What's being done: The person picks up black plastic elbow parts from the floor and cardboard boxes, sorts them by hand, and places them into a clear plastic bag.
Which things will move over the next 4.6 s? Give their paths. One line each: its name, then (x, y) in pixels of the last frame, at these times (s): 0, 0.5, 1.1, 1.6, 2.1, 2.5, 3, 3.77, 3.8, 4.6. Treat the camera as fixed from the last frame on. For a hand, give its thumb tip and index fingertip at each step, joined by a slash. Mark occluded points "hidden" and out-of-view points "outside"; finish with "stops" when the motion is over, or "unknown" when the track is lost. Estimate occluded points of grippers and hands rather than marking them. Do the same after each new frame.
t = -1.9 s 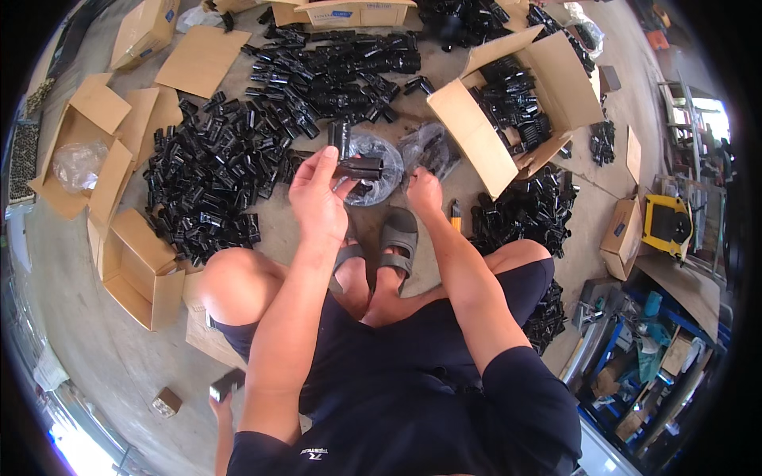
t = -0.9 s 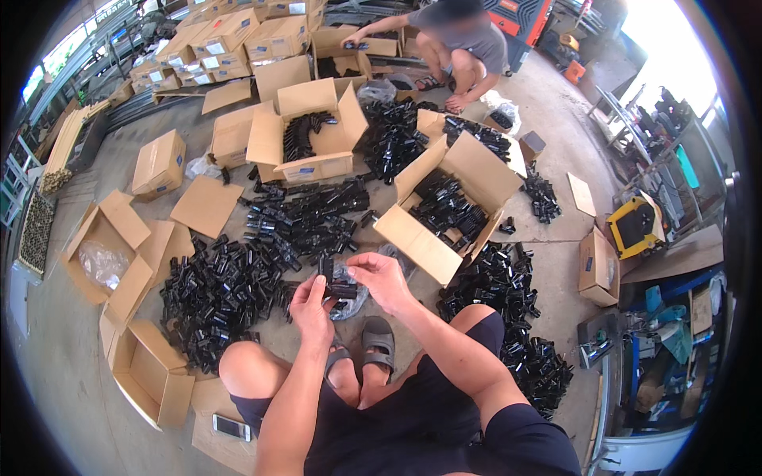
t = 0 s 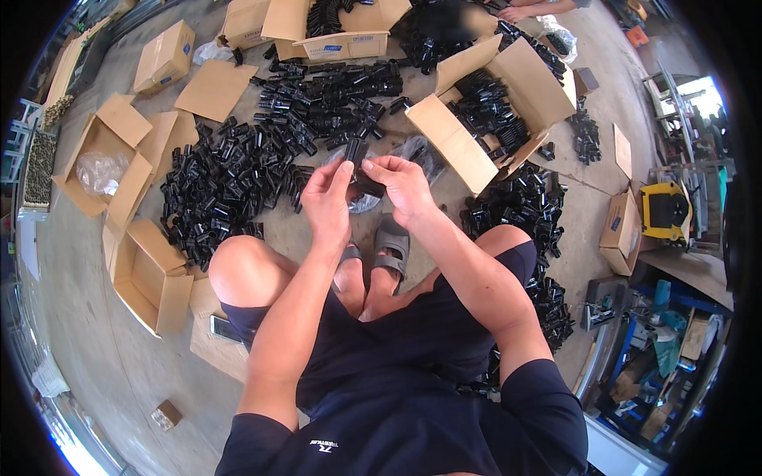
right hand: (366, 163)/(365, 166) (365, 169)/(363, 174) (361, 172)/(360, 171) (365, 170)/(363, 175) (367, 171)/(365, 171) (370, 169)/(366, 172) (365, 172)/(365, 171) (367, 171)/(366, 174) (367, 171)/(366, 174) (376, 153)/(371, 145)

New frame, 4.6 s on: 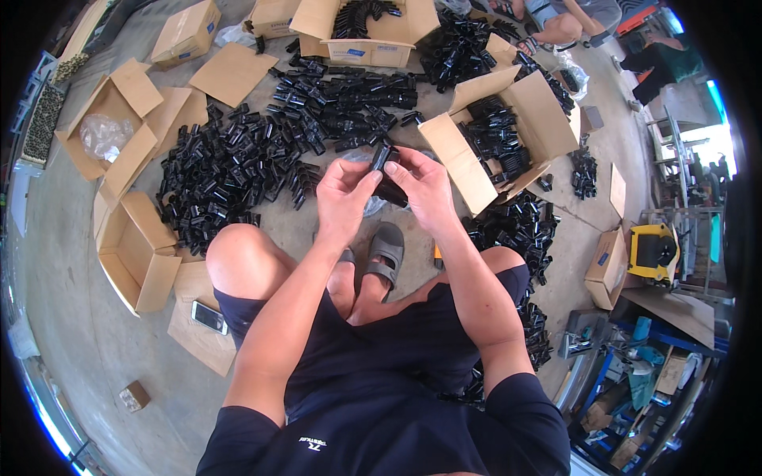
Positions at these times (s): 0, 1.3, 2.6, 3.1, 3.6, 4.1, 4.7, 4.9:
right hand: (393, 161)/(387, 152) (393, 175)/(394, 173) (386, 177)/(387, 174) (390, 178)/(391, 178) (388, 177)/(388, 177) (390, 179)/(393, 178) stops

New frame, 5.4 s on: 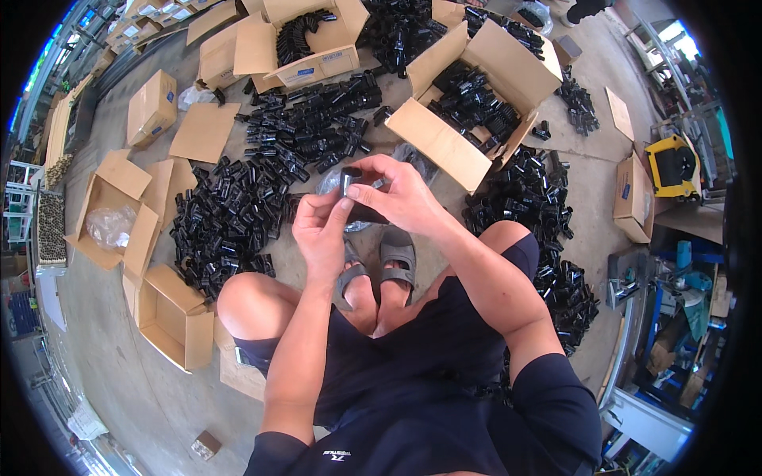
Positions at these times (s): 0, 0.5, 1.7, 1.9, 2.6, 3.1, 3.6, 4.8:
black plastic elbow joint: (356, 196) (426, 138) hidden hidden hidden hidden hidden hidden
left hand: (345, 199)/(338, 197) (349, 197)/(353, 189) (341, 255)/(333, 244) (348, 255)/(339, 249) (332, 339)/(332, 329) (355, 310)/(352, 304) (359, 277)/(353, 269) (311, 229)/(309, 223)
right hand: (354, 186)/(355, 173) (434, 145)/(444, 127) (477, 259)/(498, 242) (477, 255)/(491, 236) (483, 247)/(489, 225) (474, 250)/(480, 225) (480, 260)/(484, 241) (449, 241)/(459, 222)

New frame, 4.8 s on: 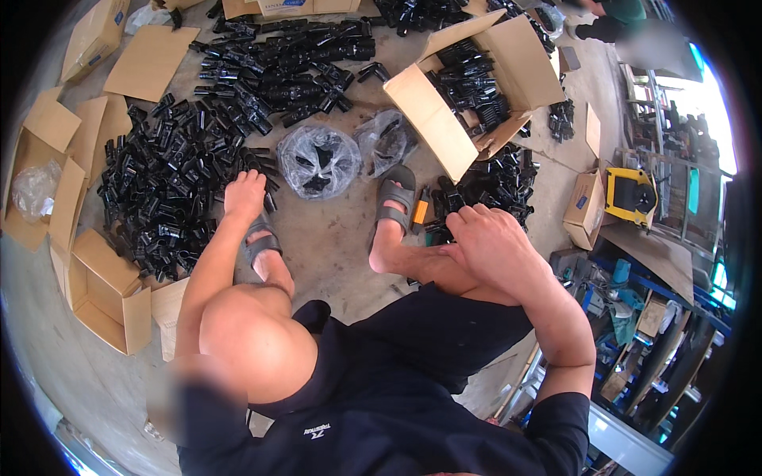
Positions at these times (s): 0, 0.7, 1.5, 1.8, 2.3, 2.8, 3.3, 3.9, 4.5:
black plastic elbow half: hidden (189, 152) (247, 121) (204, 123) (195, 95) (230, 84) (261, 93) (352, 174) (347, 160)
black plastic elbow half: (374, 71) (374, 71) (374, 71) (371, 76) (359, 110) (363, 102) (578, 106) (400, 199) (383, 163)
left hand: (262, 192)/(260, 185) (191, 150)/(189, 141) (240, 120)/(263, 104) (199, 117)/(217, 102) (189, 93)/(203, 73) (216, 74)/(234, 63) (220, 96)/(255, 55) (352, 189)/(348, 148) (349, 176)/(345, 139)
right hand: (448, 251)/(462, 233) (425, 243)/(439, 222) (346, 129)/(358, 114) (378, 90)/(384, 74) (367, 118)/(372, 122) (373, 107)/(377, 108) (549, 88)/(561, 26) (383, 173)/(384, 117) (362, 160)/(361, 113)

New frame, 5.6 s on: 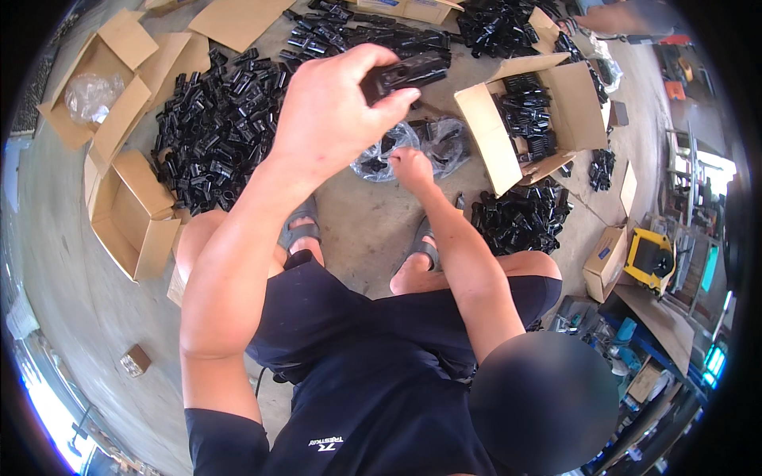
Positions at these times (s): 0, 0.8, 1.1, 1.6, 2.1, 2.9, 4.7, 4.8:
black plastic elbow half: (399, 79) (394, 74) (412, 88) (435, 104) (436, 111) (447, 111) (396, 79) (398, 78)
black plastic elbow half: (407, 74) (401, 68) (419, 85) (442, 101) (440, 108) (456, 109) (401, 83) (403, 82)
left hand: (403, 98)/(390, 66) (395, 93)/(382, 57) (404, 108)/(400, 71) (416, 125)/(421, 92) (424, 125)/(430, 97) (444, 124)/(438, 98) (372, 62)/(373, 52) (371, 63)/(372, 52)
right hand: (391, 159)/(393, 158) (399, 140)/(395, 131) (467, 100)/(462, 86) (467, 122)/(465, 111) (448, 130)/(441, 108) (458, 115)/(454, 87) (428, 129)/(431, 129) (429, 125)/(432, 125)

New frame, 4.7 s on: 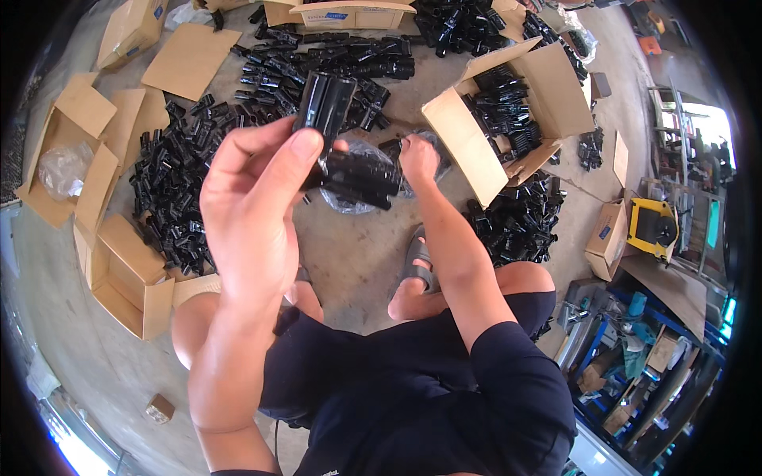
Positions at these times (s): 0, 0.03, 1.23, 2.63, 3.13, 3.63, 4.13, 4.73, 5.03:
black plastic elbow half: (331, 149) (332, 149) (348, 149) (316, 116) (303, 124) (309, 119) (307, 122) (314, 119) (319, 113)
black plastic elbow half: (338, 152) (339, 153) (355, 154) (316, 111) (302, 118) (308, 113) (306, 116) (313, 113) (318, 107)
left hand: (298, 137)/(299, 120) (296, 141)/(297, 123) (319, 148)/(313, 139) (292, 157)/(271, 153) (288, 161)/(269, 157) (306, 149)/(281, 149) (313, 149)/(289, 147) stops
right hand: (402, 146)/(406, 145) (403, 141)/(406, 140) (414, 123)/(408, 114) (354, 92)/(347, 84) (332, 107)/(329, 105) (331, 114)/(330, 109) (334, 116)/(327, 124) (345, 118)/(348, 113) (356, 110)/(357, 103)

